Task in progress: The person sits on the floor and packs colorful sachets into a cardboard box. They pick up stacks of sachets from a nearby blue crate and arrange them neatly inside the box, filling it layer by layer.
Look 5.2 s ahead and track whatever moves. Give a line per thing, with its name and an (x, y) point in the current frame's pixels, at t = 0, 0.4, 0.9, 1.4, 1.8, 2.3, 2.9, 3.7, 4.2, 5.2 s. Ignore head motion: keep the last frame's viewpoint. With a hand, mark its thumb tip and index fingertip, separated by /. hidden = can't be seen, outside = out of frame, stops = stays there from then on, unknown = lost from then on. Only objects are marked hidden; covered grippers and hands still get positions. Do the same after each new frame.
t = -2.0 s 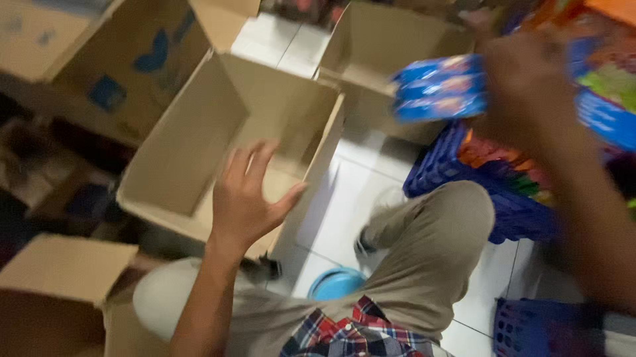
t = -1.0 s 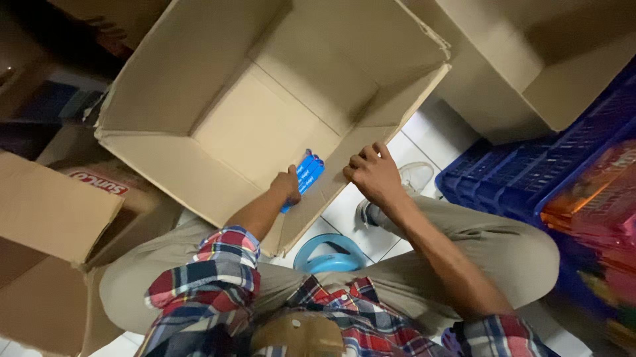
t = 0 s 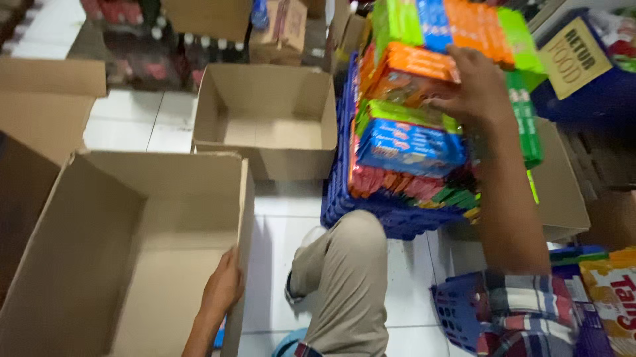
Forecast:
large open cardboard box: (134, 258) (130, 259) (124, 282) (124, 282) (128, 273) (138, 280) (132, 288) stops
stack of orange wafer packs: (417, 74) (414, 77) (292, 141) (180, 221) (165, 287) (206, 305) (200, 304) stops
stack of dark green wafer packs: (522, 119) (522, 119) (522, 119) (522, 119) hidden hidden hidden (503, 116) (495, 112) (122, 247)
left hand: (236, 276)/(242, 250) (233, 294)/(235, 266) (265, 235)/(231, 197) (182, 254)/(163, 241) (184, 290)/(153, 294) (220, 314)/(195, 314) (217, 262)/(212, 252) (344, 202)/(352, 204) (324, 216)/(323, 208) (145, 272)/(122, 246)
right hand: (432, 106)/(446, 49) (430, 110)/(442, 67) (328, 129)/(310, 108) (195, 261)/(173, 209) (220, 311)/(222, 295) (217, 312)/(216, 302) (220, 309)/(214, 301) (460, 109)/(491, 87) (464, 123)/(492, 66) (191, 272)/(177, 252)

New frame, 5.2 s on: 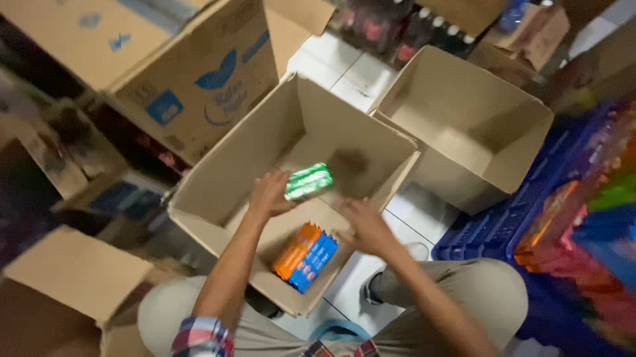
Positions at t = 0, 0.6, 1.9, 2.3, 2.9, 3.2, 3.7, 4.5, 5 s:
large open cardboard box: (293, 188) (289, 184) (414, 131) (414, 131) (414, 131) (414, 131) (414, 131) (300, 179) (304, 179)
stack of dark green wafer packs: (305, 183) (282, 234) hidden hidden hidden (287, 233) stops
stack of lime green wafer packs: hidden hidden outside outside outside (448, 151) (289, 178) (272, 219) (276, 221)
left hand: (297, 208)/(293, 177) (289, 251)/(273, 237) unknown
right hand: (335, 237)/(333, 212) (315, 251)/(318, 236) outside outside outside (466, 194)/(485, 112) (331, 239)/(332, 203) (329, 246)/(334, 240) (333, 247)/(337, 242)

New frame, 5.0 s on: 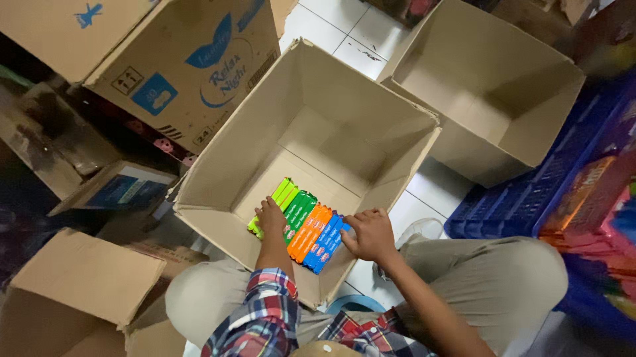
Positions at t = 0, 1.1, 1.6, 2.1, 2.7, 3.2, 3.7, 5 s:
large open cardboard box: (306, 169) (526, 93) (526, 93) (526, 93) (526, 93) (298, 145) (295, 164) (349, 86)
stack of lime green wafer packs: (276, 203) hidden hidden hidden (269, 192) stops
stack of blue wafer packs: hidden outside outside outside (299, 126) (249, 177) stops
right hand: (340, 235)/(344, 228) outside outside outside (335, 212)/(336, 188) (326, 220)/(329, 213) (327, 220)/(328, 212) outside

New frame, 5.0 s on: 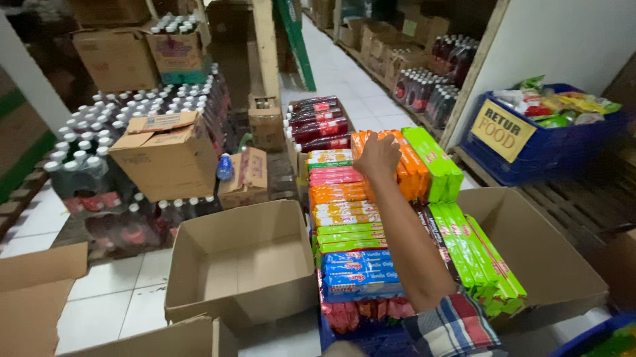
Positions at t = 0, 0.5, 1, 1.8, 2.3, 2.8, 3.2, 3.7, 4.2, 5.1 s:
large open cardboard box: (164, 342) (164, 342) (164, 342) outside outside outside outside stops
stack of orange wafer packs: (366, 151) (356, 149) (245, 292) outside outside outside outside outside outside outside
right hand: (353, 168)/(377, 144) (348, 168)/(363, 146) (260, 297)/(258, 241) outside outside outside outside outside outside outside

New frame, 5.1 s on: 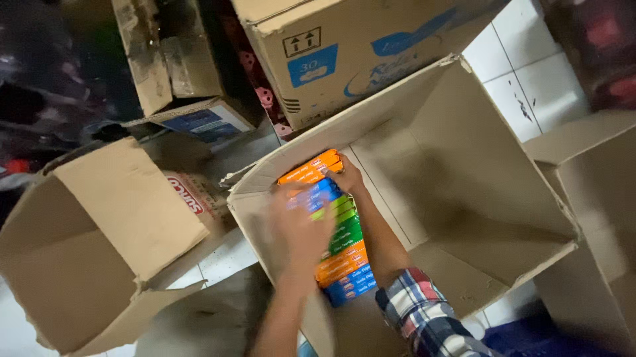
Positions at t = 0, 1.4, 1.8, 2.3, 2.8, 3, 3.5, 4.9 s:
large open cardboard box: (397, 208) (400, 229) (402, 226) (443, 261) (456, 268) (446, 255) (476, 261) (475, 268)
stack of orange wafer packs: (310, 170) (414, 323) stops
left hand: (322, 197)/(297, 184) (284, 240)/(252, 204) (282, 243)/(253, 215) outside/(323, 346) (362, 260)/(377, 219) (352, 264)/(353, 243) outside outside
right hand: (321, 175)/(335, 155) (446, 342)/(468, 322) (492, 329)/(513, 307) (569, 302)/(584, 275) outside outside outside outside

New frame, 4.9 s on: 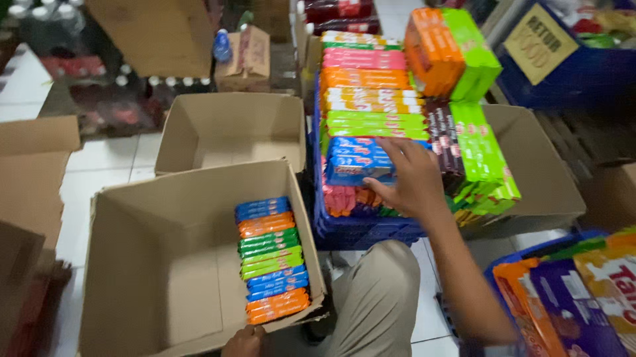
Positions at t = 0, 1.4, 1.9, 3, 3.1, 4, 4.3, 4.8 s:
stack of blue wafer packs: (373, 161) (196, 287) (210, 318) stops
stack of lime green wafer packs: (378, 124) (378, 124) (378, 124) (370, 135) (368, 136) (227, 252) (200, 292) (207, 302)
left hand: (270, 353)/(264, 343) (202, 289)/(203, 278) (221, 313)/(225, 304) (258, 298)/(255, 275) (254, 292)/(252, 269) (217, 274)/(220, 240) (202, 288)/(206, 273) (206, 299)/(213, 286)
right hand: (368, 185)/(377, 145) (283, 260)/(283, 235) (276, 259)/(278, 238) (362, 163)/(365, 125) (372, 161)/(372, 118) (240, 261)/(234, 218) (283, 267)/(286, 242) (282, 264)/(285, 247)

